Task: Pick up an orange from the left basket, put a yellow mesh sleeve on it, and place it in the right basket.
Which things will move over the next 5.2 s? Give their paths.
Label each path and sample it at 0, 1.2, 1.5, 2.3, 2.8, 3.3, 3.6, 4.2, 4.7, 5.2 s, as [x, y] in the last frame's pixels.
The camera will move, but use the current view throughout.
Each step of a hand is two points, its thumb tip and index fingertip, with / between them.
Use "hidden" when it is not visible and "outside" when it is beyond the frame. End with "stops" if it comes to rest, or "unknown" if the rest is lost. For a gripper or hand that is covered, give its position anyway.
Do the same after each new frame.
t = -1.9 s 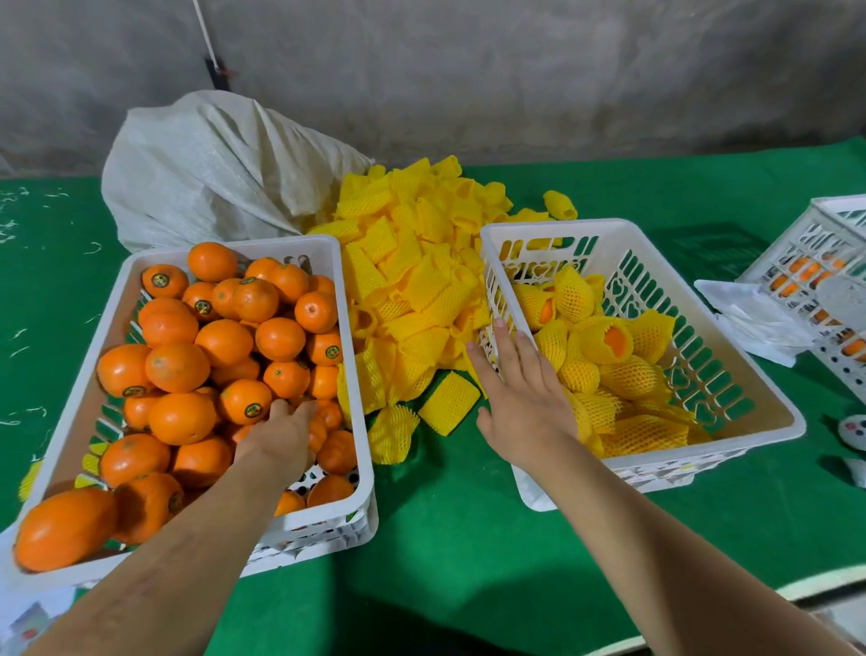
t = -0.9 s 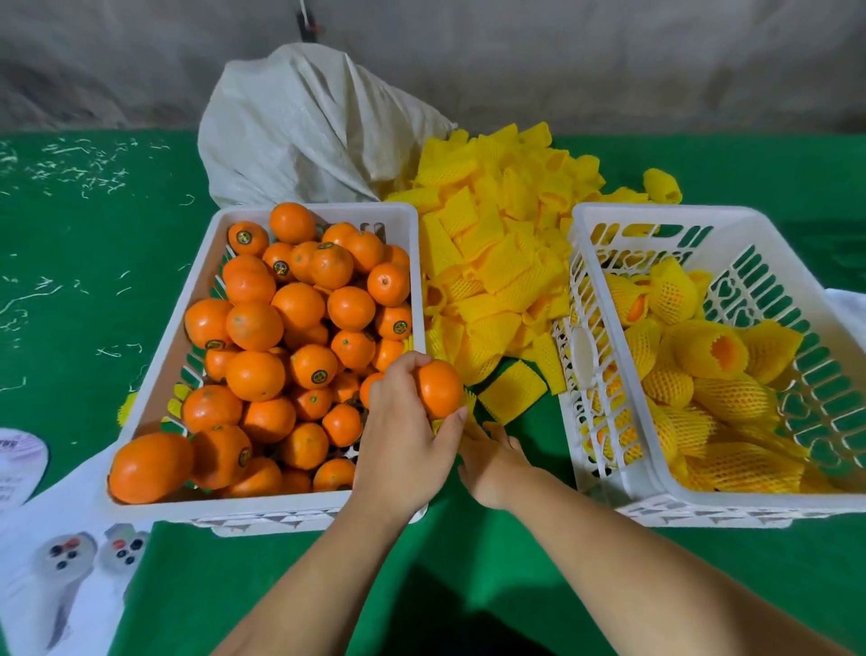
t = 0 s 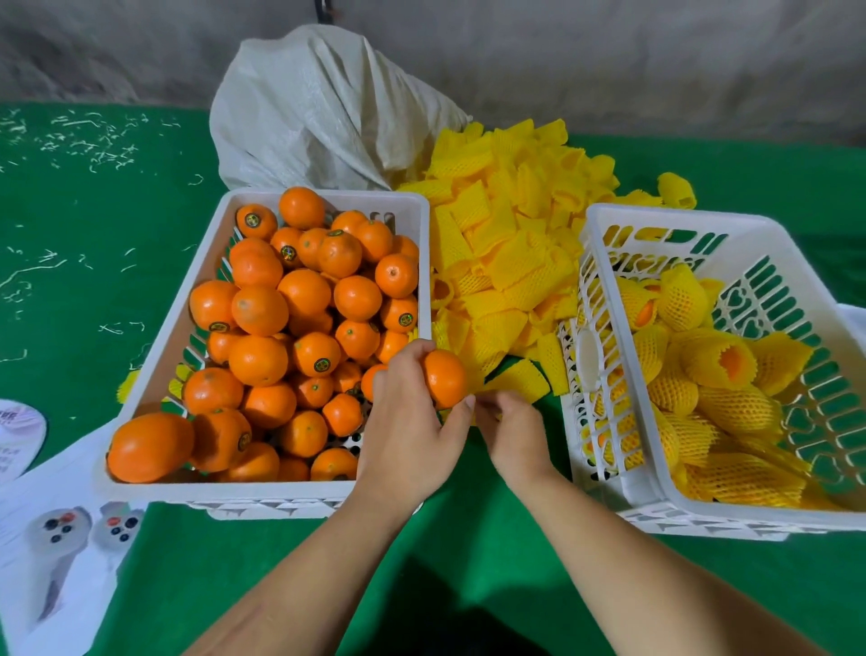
orange: [444, 377] [460, 389] [420, 369] [420, 376] [436, 372] [474, 398] [540, 391] [730, 434] stops
yellow mesh sleeve: [474, 388] [489, 349] [467, 349] [448, 352] [450, 359] [476, 394] [541, 388] [730, 435] stops
orange: hidden hidden hidden hidden hidden hidden [357, 430] [357, 430] [375, 413] [476, 356]
left hand: [472, 398]/[430, 344] [500, 409]/[465, 351] [441, 378]/[405, 332] [448, 380]/[413, 350] [460, 387]/[428, 351] [489, 428]/[456, 351] [495, 442]/[484, 357] [366, 441]/[366, 402] [375, 430]/[366, 391] [493, 394]/[458, 341]
right hand: [473, 403]/[469, 408] [494, 365]/[493, 347] [469, 408]/[465, 389] [469, 412]/[464, 372] [464, 408]/[460, 375] [479, 355]/[459, 355] [556, 334]/[538, 331] [581, 399]/[635, 326] [573, 408]/[593, 341] [490, 443]/[488, 403]

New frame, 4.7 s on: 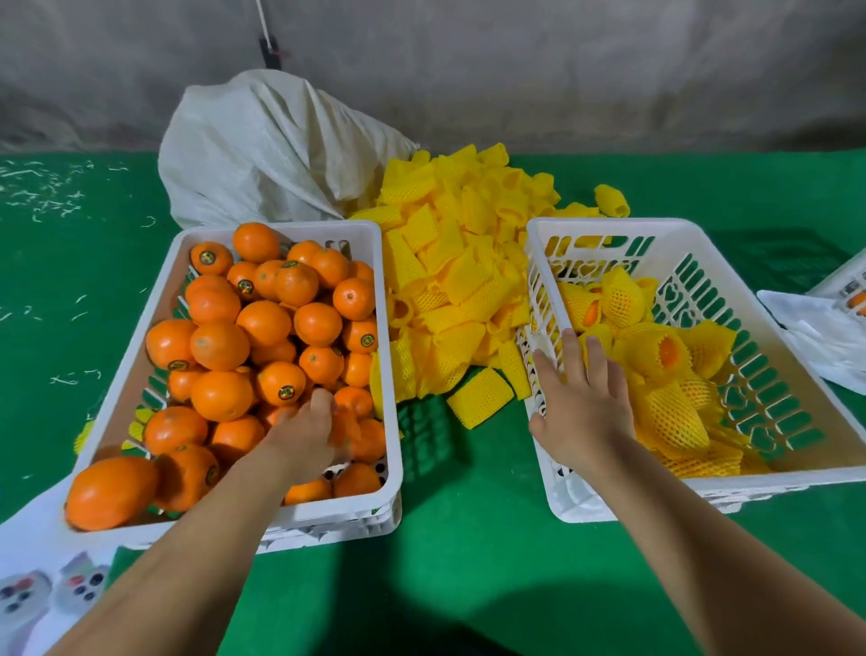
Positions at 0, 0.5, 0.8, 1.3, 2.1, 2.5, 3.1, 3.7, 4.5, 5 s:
orange: [338, 431] [416, 363] [425, 357] [416, 379] [397, 419] [379, 418] [399, 410] [400, 396] [619, 334] hidden
yellow mesh sleeve: [480, 398] [480, 398] [475, 381] [458, 364] [447, 345] [419, 368] [421, 376] [409, 380] [611, 328] [615, 372]
orange: hidden hidden [361, 439] [361, 439] [361, 439] [361, 439] [361, 439] [361, 439] [361, 439] [358, 416]
left hand: [345, 451]/[333, 414] [449, 401]/[413, 355] [461, 406]/[429, 354] [463, 409]/[421, 356] [445, 403]/[386, 346] [413, 406]/[393, 367] [423, 398]/[393, 375] [425, 401]/[378, 368] [371, 386]/[354, 374] unknown
right hand: [530, 408]/[541, 344] [459, 451]/[454, 413] [468, 397]/[462, 407] [463, 368]/[463, 370] [451, 381]/[449, 368] [428, 434]/[422, 391] [431, 436]/[409, 379] [431, 419]/[436, 372] [570, 351]/[633, 298] [527, 393]/[552, 322]

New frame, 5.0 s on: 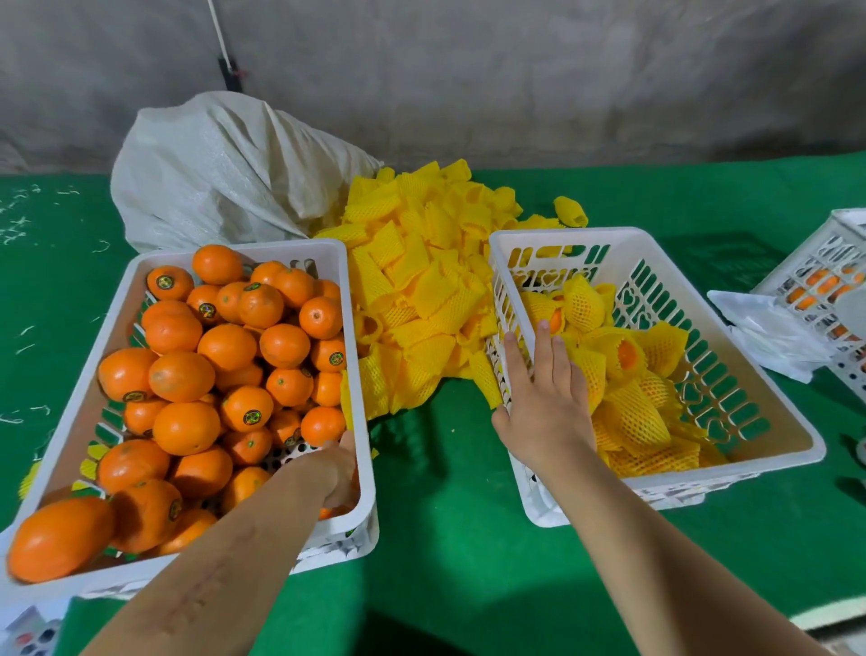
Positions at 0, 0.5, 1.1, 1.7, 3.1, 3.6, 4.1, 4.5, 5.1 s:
orange: [328, 437] [324, 413] [385, 370] [389, 388] [371, 394] [397, 387] [422, 398] [425, 405] [446, 387]
yellow mesh sleeve: hidden hidden [442, 315] [425, 373] [403, 356] [416, 343] [415, 380] [423, 384] [445, 380]
right hand: [497, 403]/[517, 331] [486, 405]/[494, 346] [454, 320]/[449, 315] [420, 355]/[417, 333] [414, 409]/[409, 388] [446, 379]/[431, 361] [404, 420]/[427, 355] [404, 414]/[435, 374] [449, 365]/[463, 333]

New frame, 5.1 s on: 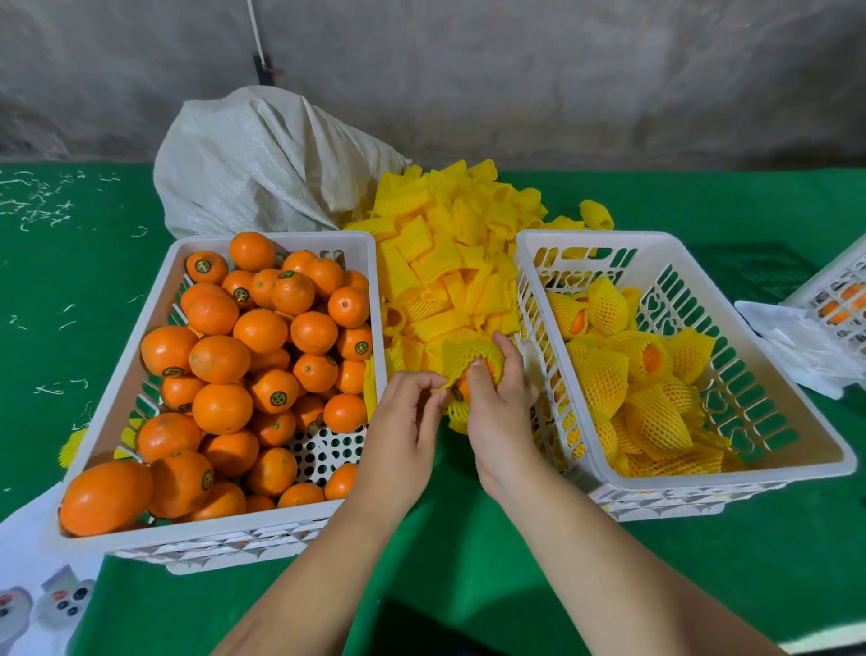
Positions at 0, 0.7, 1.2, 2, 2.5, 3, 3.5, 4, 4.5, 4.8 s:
orange: [472, 377] [646, 345] hidden hidden hidden hidden hidden hidden hidden hidden
yellow mesh sleeve: [470, 371] [646, 341] [651, 455] stops
orange: [344, 482] [344, 482] [347, 446] [354, 379] [409, 394] [434, 396] [424, 419] [420, 442] [435, 422] [403, 406]
yellow mesh sleeve: [473, 409] [473, 409] [473, 409] [473, 409] [467, 389] [482, 382] [467, 402] [477, 387] [462, 368] [428, 370]
left hand: [438, 393]/[444, 382] [370, 369]/[364, 357] unknown
right hand: [475, 356]/[490, 326] [650, 352]/[680, 317] [548, 408]/[562, 341] [493, 465]/[480, 441] [479, 405]/[486, 386] [484, 378]/[468, 374] [471, 378]/[454, 383] [477, 387]/[483, 383] [475, 386]/[475, 377] [442, 428]/[440, 408]

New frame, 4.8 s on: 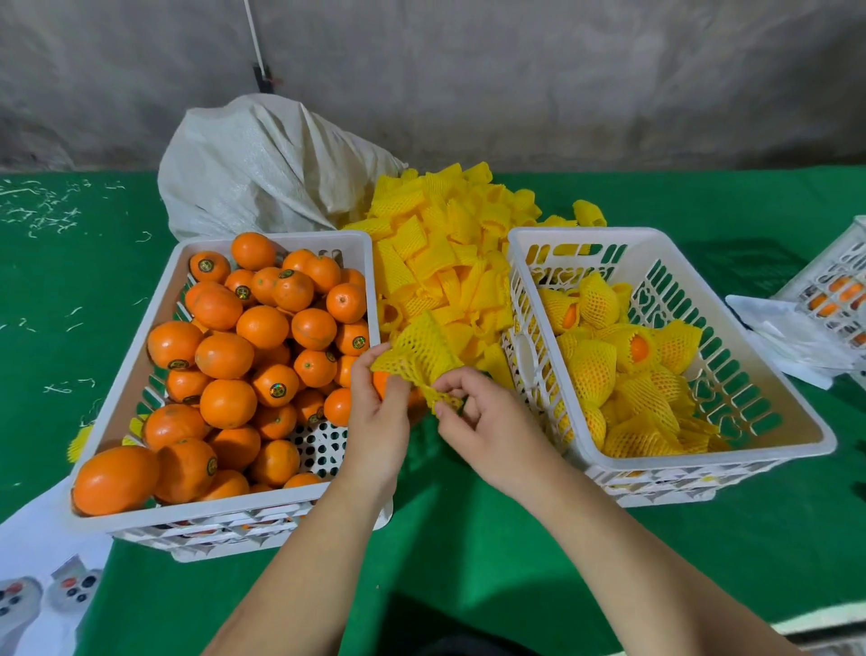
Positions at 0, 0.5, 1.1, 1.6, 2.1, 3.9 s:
orange: [395, 384] [394, 375] [433, 383] [461, 380] [467, 369] hidden
yellow mesh sleeve: [421, 357] [413, 349] [431, 375] [452, 377] [463, 371] [580, 314]
left hand: [401, 373]/[395, 347] [410, 373]/[381, 348] [421, 384]/[405, 362] [427, 406]/[433, 384] [410, 374]/[420, 362] [344, 428]/[354, 407]
right hand: [434, 409]/[432, 391] [432, 381]/[429, 363] [447, 369]/[458, 361] [444, 397]/[466, 341] [475, 345]/[477, 320] [505, 424]/[501, 393]

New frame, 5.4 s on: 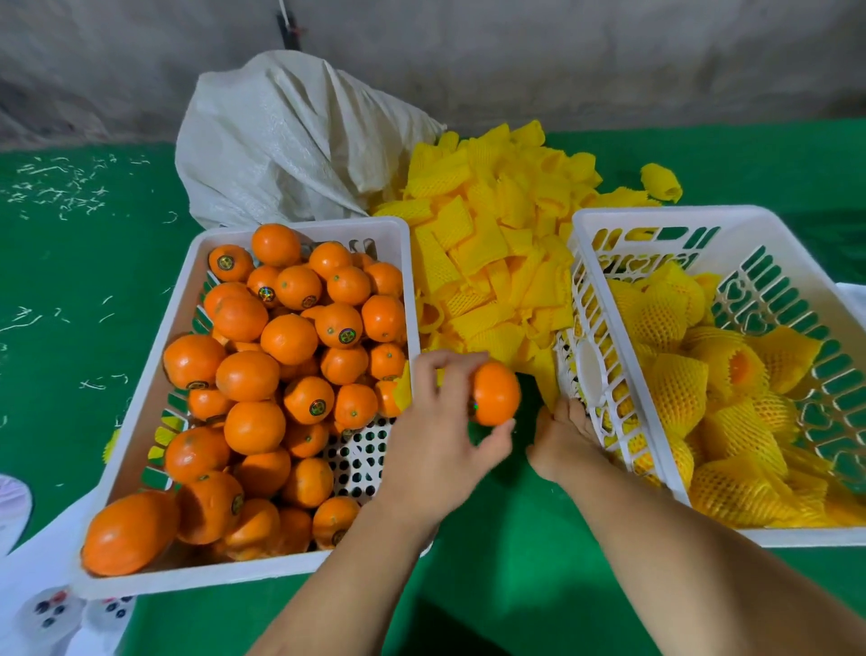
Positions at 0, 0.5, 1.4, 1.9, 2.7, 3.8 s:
orange: [492, 392] [499, 410] [506, 395] [523, 446] [489, 418] [466, 399]
yellow mesh sleeve: [545, 376] [546, 363] [538, 356] [518, 358] [514, 361] [490, 367]
left hand: [512, 423]/[481, 358] [506, 436]/[491, 381] [516, 394]/[501, 361] [526, 445]/[524, 386] [514, 393]/[487, 378] [478, 385]/[473, 371]
right hand: [532, 441]/[547, 403] [548, 386]/[557, 395] [542, 346]/[527, 336] [517, 358]/[531, 356] [519, 400]/[507, 388] [503, 424]/[490, 389]

